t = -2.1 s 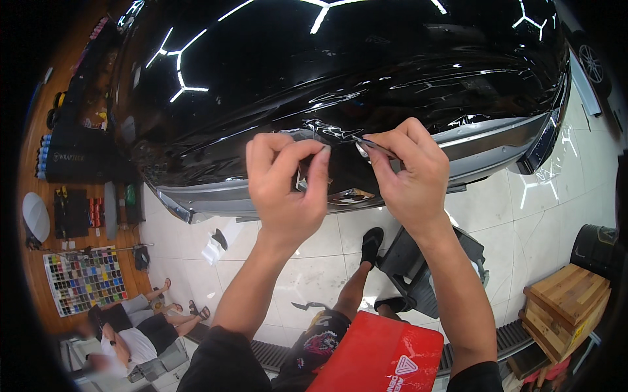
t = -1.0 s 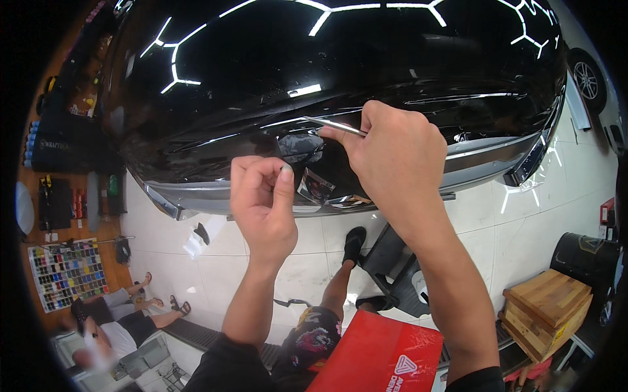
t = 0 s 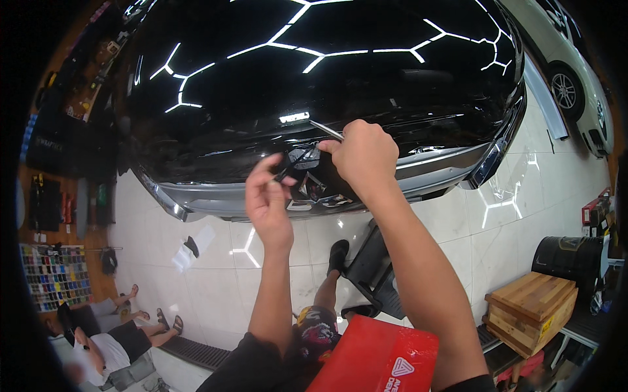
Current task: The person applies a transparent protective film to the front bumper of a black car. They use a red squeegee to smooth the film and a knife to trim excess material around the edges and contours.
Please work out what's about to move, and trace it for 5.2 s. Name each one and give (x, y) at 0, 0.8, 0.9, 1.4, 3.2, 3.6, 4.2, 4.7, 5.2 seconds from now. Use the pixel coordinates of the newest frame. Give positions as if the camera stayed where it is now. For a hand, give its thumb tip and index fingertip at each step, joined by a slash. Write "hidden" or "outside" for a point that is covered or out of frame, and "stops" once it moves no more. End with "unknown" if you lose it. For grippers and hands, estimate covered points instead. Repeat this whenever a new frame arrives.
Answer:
slim metal utility knife: (332, 132) (357, 139) (359, 139) (352, 142) (347, 139) (352, 139) (356, 141) (348, 148) (344, 153)
small dark film offcut: hidden (315, 158) (319, 158) (334, 187) (345, 176) (345, 178) (340, 181) (337, 184) (339, 202)
left hand: (278, 179)/(278, 174) (318, 170)/(310, 154) (316, 170)/(309, 156) (343, 197)/(327, 187) (334, 190)/(343, 167) (339, 190)/(343, 171) (339, 195)/(340, 178) (330, 198)/(339, 176) (342, 204)/(340, 191)
right hand: (322, 145)/(348, 150) (375, 150)/(368, 137) (377, 148)/(372, 135) (369, 142)/(371, 136) (372, 133)/(367, 121) (376, 133)/(371, 122) (376, 136)/(376, 130) (369, 147)/(371, 143) (367, 152)/(365, 145)

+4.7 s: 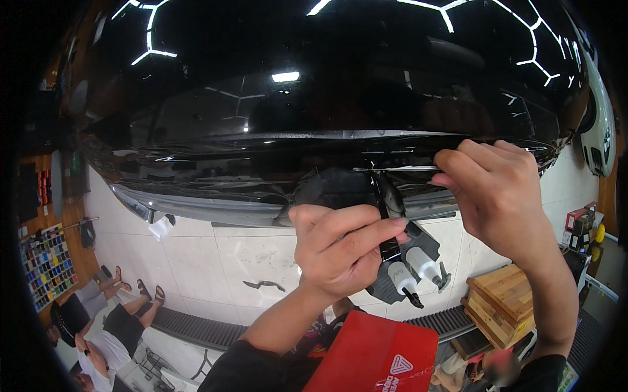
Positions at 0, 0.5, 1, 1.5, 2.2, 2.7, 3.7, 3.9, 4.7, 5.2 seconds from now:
slim metal utility knife: (412, 169) (405, 175) (397, 252) hidden hidden hidden hidden hidden hidden hidden
red squeegee: (378, 356) (378, 356) (378, 356) (378, 356) outside (397, 124) (386, 127) (405, 111) (468, 122) (503, 141)
large glossy protective film sheet: (332, 158) (338, 159) (377, 143) (377, 143) (377, 143) (345, 154) (361, 162) (356, 167) (402, 186) (420, 179)
small dark film offcut: (388, 225) (385, 248) hidden hidden hidden hidden hidden hidden hidden hidden
left hand: (369, 237)/(398, 222) (383, 244)/(392, 240) (342, 300)/(343, 268) (358, 300)/(357, 287) (318, 255)/(316, 240) (344, 196)/(285, 174) (346, 189)/(293, 178) (344, 190)/(291, 179) (322, 186)/(277, 181) (302, 181)/(266, 180)
right hand: (445, 176)/(455, 176) (440, 183)/(444, 177) (413, 276)/(409, 255) (422, 299)/(425, 298) outside (404, 165)/(420, 153) (406, 174)/(417, 165) (438, 167)/(437, 148) (503, 166)/(505, 161) (535, 179)/(538, 173)

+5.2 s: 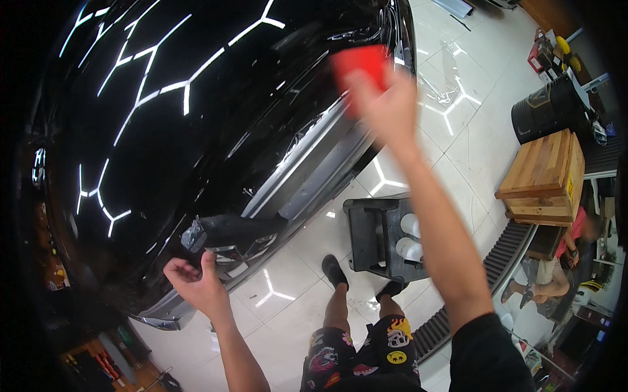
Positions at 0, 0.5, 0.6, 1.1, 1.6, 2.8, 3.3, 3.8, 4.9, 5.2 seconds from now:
red squeegee: (361, 74) (367, 255) (406, 361) outside stops
large glossy protective film sheet: (196, 211) (191, 210) (199, 207) (307, 133) (307, 133) (333, 62) (356, 54) (354, 55) (329, 61) (324, 66)
left hand: (204, 249)/(187, 261) (204, 252)/(189, 266) (204, 250)/(189, 267) (310, 250)/(298, 264) (475, 182)/(462, 185) (449, 56)/(446, 60) (431, 50)/(423, 44) (416, 44)/(404, 38) (380, 43)/(394, 41) (375, 37)/(394, 39)
right hand: (350, 82)/(359, 71) (401, 229)/(398, 208) (455, 355)/(464, 361) (580, 218)/(588, 196) (505, 104)/(495, 92) (479, 32)/(477, 21) (461, 3)/outside outside outside outside

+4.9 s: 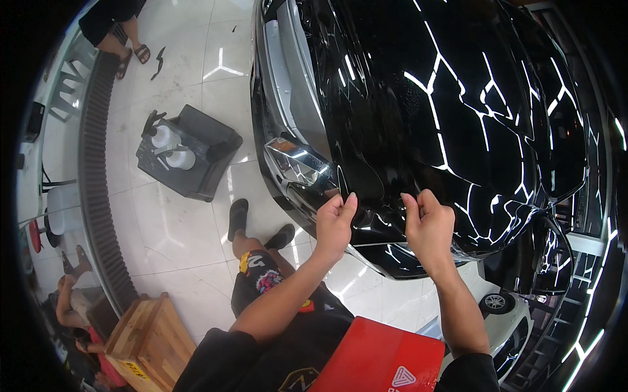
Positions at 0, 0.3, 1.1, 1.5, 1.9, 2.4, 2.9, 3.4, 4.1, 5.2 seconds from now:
red squeegee: (383, 359) (383, 359) (383, 359) (383, 359) (383, 359) (383, 359) (344, 53) (343, 88) (333, 61) (224, 355)
large glossy protective film sheet: (358, 132) (355, 123) (359, 113) (357, 116) (355, 114) (345, 102) (346, 102) (337, 133) (317, 112) (357, 71)
left hand: (353, 194)/(350, 214) (362, 195)/(352, 216) (363, 201)/(348, 221) (367, 198)/(349, 212) (373, 197)/(394, 171) (386, 204)/(417, 183) (402, 212)/(434, 191) (404, 214)/(431, 191) (405, 210)/(431, 187) (276, 253)/(297, 230)
right hand: (405, 193)/(420, 214) (410, 189)/(423, 209) (409, 190)/(424, 213) (409, 191)/(427, 214) (409, 192)/(432, 211) (422, 242)/(431, 216) (364, 61)/(341, 52) (354, 96)/(347, 87) (355, 78)/(334, 68) outside

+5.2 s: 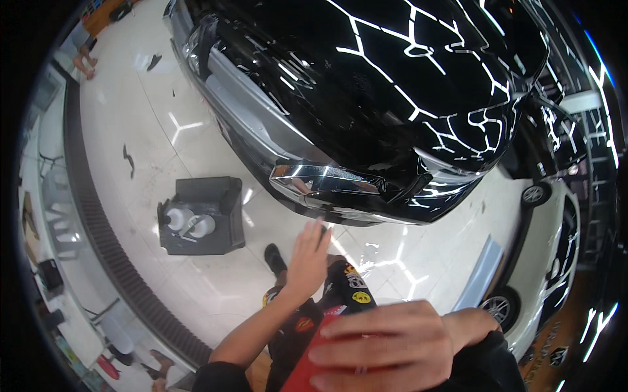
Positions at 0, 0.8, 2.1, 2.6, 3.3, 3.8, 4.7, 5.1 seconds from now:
red squeegee: (329, 353) (428, 332) (428, 332) (428, 332) (429, 291) (357, 140) (347, 137) (378, 152)
large glossy protective film sheet: (314, 113) (329, 129) (348, 136) (341, 131) (336, 124) (340, 124) (335, 114) (336, 122)
left hand: (325, 255)/(332, 228) (349, 195)/(340, 195) (376, 188)/(375, 168) (385, 175)/(387, 164) (394, 195)/(398, 180) (393, 189)/(404, 177) (401, 194)/(408, 180) (397, 194)/(409, 182)
right hand: (345, 370)/(325, 370) (402, 187)/(425, 171) (417, 177)/(419, 183) (448, 142)/(440, 150) (439, 266)/(430, 268) (367, 140)/(365, 132) (365, 132)/(357, 123) (395, 148)/(388, 143)

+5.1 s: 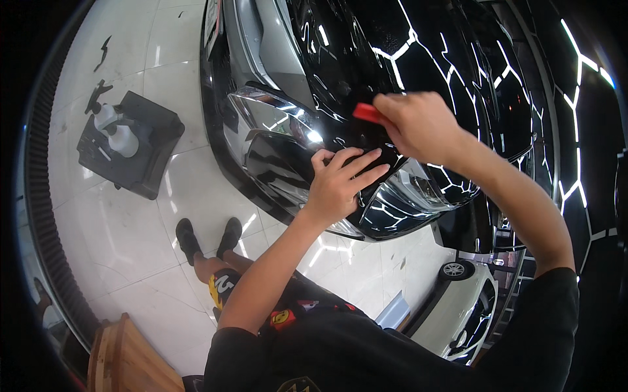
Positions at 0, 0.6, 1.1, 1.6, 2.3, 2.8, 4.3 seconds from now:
red squeegee: (370, 114) (361, 168) (330, 140) (491, 359) (457, 332) stops
large glossy protective film sheet: (334, 73) (332, 56) stops
left hand: (362, 181)/(384, 167) (300, 189)/(329, 173) (293, 46)/(305, 44) (315, 254)/(324, 257) (271, 274)/(267, 265) (86, 175)/(87, 174) unknown
right hand: (389, 120)/(385, 111) (366, 176)/(366, 160) (363, 162)/(387, 121) unknown

